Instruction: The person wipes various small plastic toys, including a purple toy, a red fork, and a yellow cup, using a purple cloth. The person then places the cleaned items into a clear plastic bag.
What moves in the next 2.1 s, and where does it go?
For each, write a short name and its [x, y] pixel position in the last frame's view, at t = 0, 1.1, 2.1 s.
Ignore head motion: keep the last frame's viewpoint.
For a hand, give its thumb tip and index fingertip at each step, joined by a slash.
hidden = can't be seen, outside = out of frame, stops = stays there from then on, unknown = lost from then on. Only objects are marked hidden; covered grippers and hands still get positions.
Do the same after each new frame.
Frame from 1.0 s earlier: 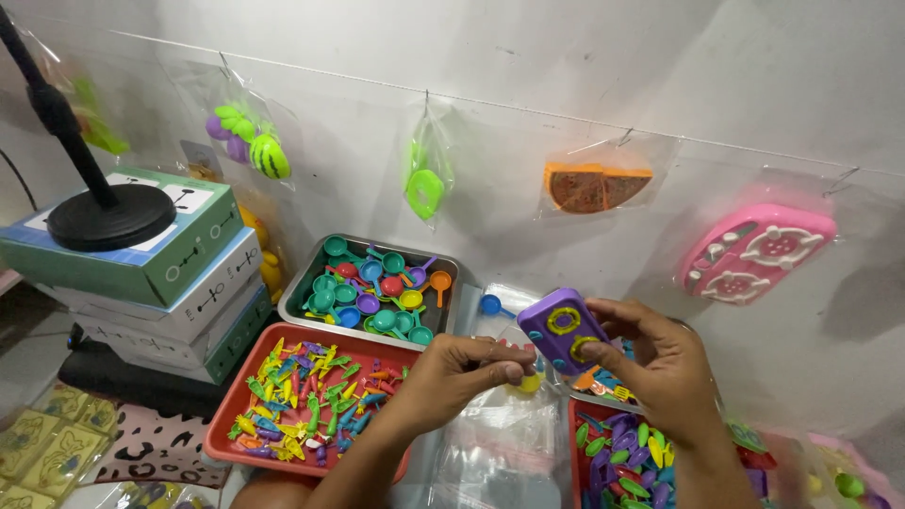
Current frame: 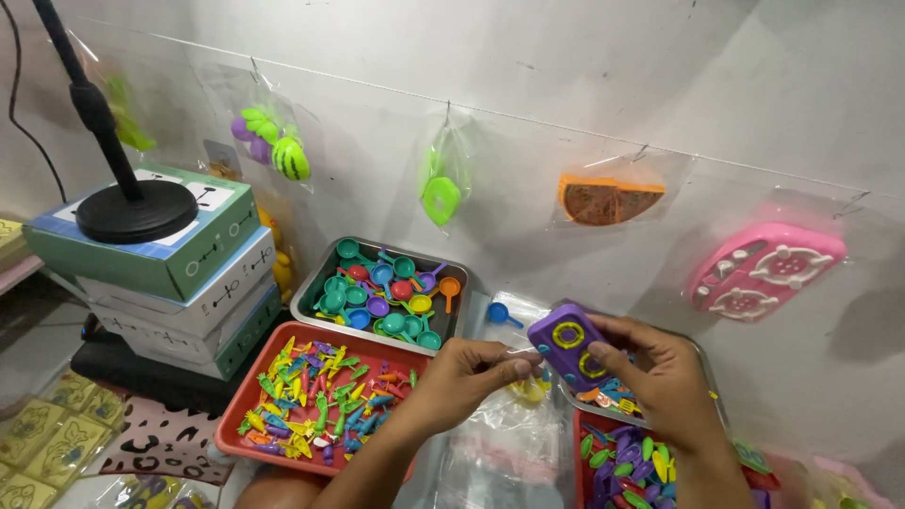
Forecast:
purple toy stove: [573, 346] [563, 368] [544, 380]
clear plastic bag with small toys: [526, 385] [537, 404] [536, 406]
left hand: [527, 368]/[537, 363] [545, 383]/[552, 371] [527, 355]/[543, 340]
right hand: [593, 356]/[584, 319] [576, 368]/[575, 349] [577, 382]/[565, 367]

